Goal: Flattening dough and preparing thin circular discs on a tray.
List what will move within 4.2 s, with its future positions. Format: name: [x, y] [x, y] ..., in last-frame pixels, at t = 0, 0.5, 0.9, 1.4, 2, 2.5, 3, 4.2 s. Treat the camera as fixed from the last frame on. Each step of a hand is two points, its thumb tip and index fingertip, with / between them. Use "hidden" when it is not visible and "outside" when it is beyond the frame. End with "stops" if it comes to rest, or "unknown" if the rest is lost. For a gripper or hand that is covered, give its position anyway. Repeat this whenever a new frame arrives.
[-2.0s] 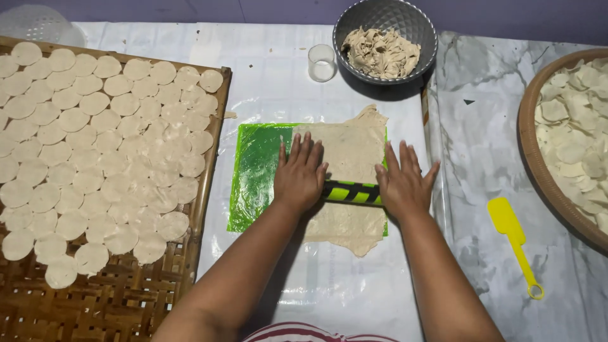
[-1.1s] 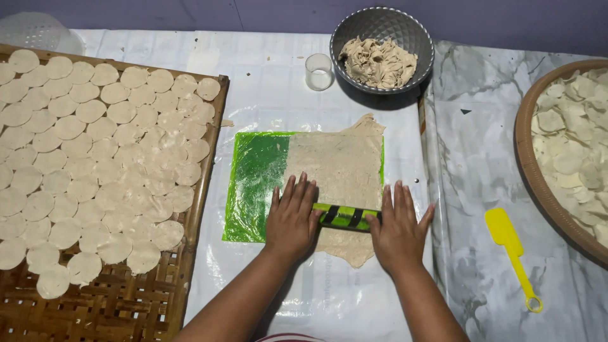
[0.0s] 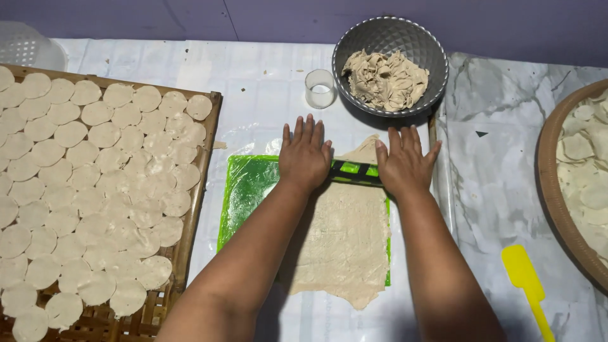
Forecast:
green and black striped rolling pin: [353, 173] [357, 167] [354, 157] [273, 136] [281, 128] stops
yellow plastic spatula: [531, 290] [531, 290] [521, 293] [460, 227] [367, 155] [445, 167] [408, 152] [342, 265]
triangular dough scrap: [367, 150] [367, 150] [367, 150] [367, 150] [367, 150] [367, 150] [367, 140] [285, 211]
left hand: [329, 141]/[318, 119] [345, 183]/[339, 153] [337, 169]/[339, 143] [269, 157]/[251, 136] [272, 152]/[260, 125] [273, 240]/[269, 234] [269, 247]/[267, 248] [263, 248]/[271, 234]
right hand: [380, 143]/[394, 128] [462, 211]/[467, 204] [522, 313]/[530, 285] [459, 231]/[457, 219] [362, 159]/[359, 156] [440, 165]/[435, 161] [400, 144]/[403, 146] [334, 262]/[336, 257]

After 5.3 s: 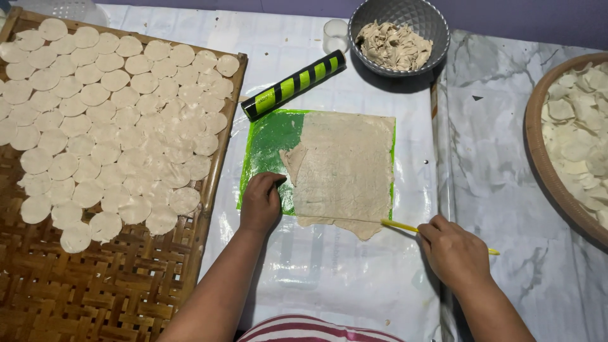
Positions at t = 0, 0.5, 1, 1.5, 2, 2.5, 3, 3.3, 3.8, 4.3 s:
green and black striped rolling pin: [294, 85] [294, 85] [294, 85] [294, 85] [294, 85] [294, 85] [294, 85] [292, 81] [293, 132] [304, 160]
yellow plastic spatula: [437, 237] [401, 261] [407, 260] [397, 263] [336, 236] [319, 175] [453, 182] [493, 209] stops
thin dough strip: [359, 228] [359, 228] [359, 228] [351, 231] [295, 219] [293, 143] hidden hidden hidden hidden
left hand: [272, 189]/[282, 178] [271, 188]/[281, 178] [274, 188]/[282, 180] [273, 187]/[282, 180] [271, 186]/[280, 177] [276, 181]/[278, 159] [278, 128]/[269, 104] [280, 109]/[266, 82] [264, 151]/[262, 123] [277, 164]/[276, 136]
right hand: [422, 237]/[423, 234] [387, 256]/[396, 256] [388, 251]/[396, 255] [380, 253]/[391, 261] [323, 236]/[329, 237] [321, 188]/[315, 158] [446, 187]/[457, 175] [485, 206]/[502, 196] [363, 165]/[369, 136] [320, 179]/[322, 147]

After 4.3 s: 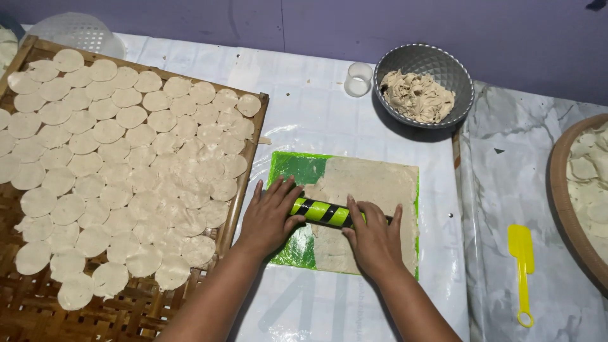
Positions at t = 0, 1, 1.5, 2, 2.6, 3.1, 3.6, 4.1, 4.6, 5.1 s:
green and black striped rolling pin: [331, 215] [342, 179] [333, 155] [336, 193] [326, 216] [328, 219] [329, 234] [323, 254] [318, 282] [328, 230]
left hand: [300, 216]/[300, 187] [301, 162]/[299, 144] [311, 132]/[306, 124] [305, 150]/[292, 129] [294, 199]/[290, 174] [297, 186]/[290, 160] [297, 197]/[283, 169] [291, 227]/[286, 199] [279, 286]/[283, 258] [309, 211]/[301, 187]
right hand: [344, 232]/[347, 199] [340, 195]/[352, 170] [339, 170]/[349, 138] [339, 212]/[343, 183] [345, 207]/[353, 184] [349, 190]/[355, 170] [355, 199]/[363, 177] [349, 231]/[352, 206] [346, 298]/[344, 262] [346, 221]/[358, 194]

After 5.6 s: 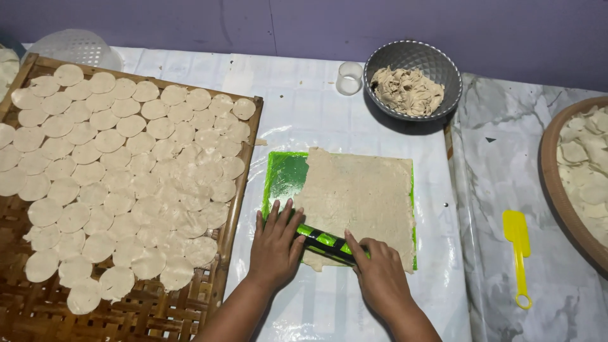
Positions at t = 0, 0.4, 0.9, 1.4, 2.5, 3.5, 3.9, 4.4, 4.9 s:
green and black striped rolling pin: [331, 245] [435, 200] stops
yellow plastic spatula: [519, 255] [519, 255] [523, 252] [472, 136] [402, 95] [406, 107] [402, 103] [409, 102] [331, 197]
left hand: [304, 235]/[299, 207] [294, 216]/[276, 189] [293, 217]/[276, 191] [290, 219]/[276, 195] [283, 218]/[269, 196] [281, 218]/[268, 196] [282, 217]/[269, 196] [282, 216]/[268, 195] [267, 211]/[267, 192]
right hand: [357, 266]/[349, 232] [427, 237]/[453, 210] [513, 258]/[530, 248] [469, 137]/[468, 135] [405, 103]/[409, 98] [401, 106]/[406, 116] [397, 108]/[409, 113] [384, 86]/[411, 99] [297, 194]/[325, 209]

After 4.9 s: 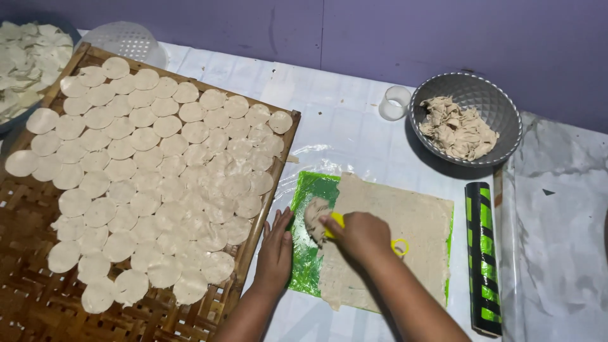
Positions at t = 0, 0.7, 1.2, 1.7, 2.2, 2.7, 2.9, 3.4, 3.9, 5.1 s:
green and black striped rolling pin: [484, 257] [484, 257] [484, 257] [472, 253] [436, 243] [354, 251] [350, 239] [349, 260] [355, 226] [351, 249]
yellow plastic spatula: [359, 235] [473, 256] [559, 317] [568, 327] stops
small lump of dough: [316, 218] [321, 227] [324, 235] [313, 252] [313, 252] [313, 252] [313, 252] [313, 252] [313, 252] hidden
left hand: [288, 234]/[290, 212] [335, 230]/[319, 200] [323, 221]/[313, 192] [283, 202]/[281, 183] [283, 202]/[277, 181] [300, 190]/[299, 168] [310, 194]/[309, 172] [307, 223]/[299, 197] [316, 178]/[307, 157] [307, 215]/[300, 192]
right hand: [321, 219]/[348, 238] [470, 260]/[469, 257] [541, 296]/[560, 295] [453, 256]/[487, 246] [435, 263]/[460, 237] [361, 259]/[356, 227] [342, 246]/[351, 208] [340, 266]/[359, 233] [358, 195]/[368, 176] [347, 235]/[372, 209]

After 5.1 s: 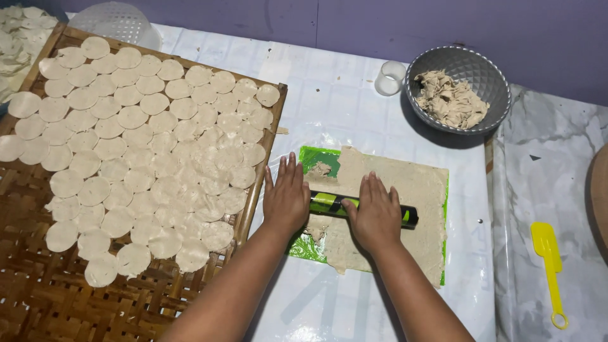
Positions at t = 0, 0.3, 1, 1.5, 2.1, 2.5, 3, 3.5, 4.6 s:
green and black striped rolling pin: [350, 208] [351, 193] [348, 209] [346, 215] [345, 217] [342, 219] [339, 228] stops
left hand: [305, 183]/[298, 162] [309, 152]/[301, 134] [295, 190]/[288, 163] [308, 163]/[291, 139] [305, 171]/[294, 146] [297, 182]/[291, 155] [294, 201]/[289, 174] [292, 201]/[287, 176] [295, 204]/[291, 179]
right hand: [344, 201]/[368, 176] [350, 164]/[362, 146] [345, 202]/[354, 177] [367, 169]/[382, 149] [358, 182]/[368, 162] [356, 191]/[365, 169] [352, 210]/[359, 188] [349, 216]/[356, 191] [346, 218]/[355, 193]

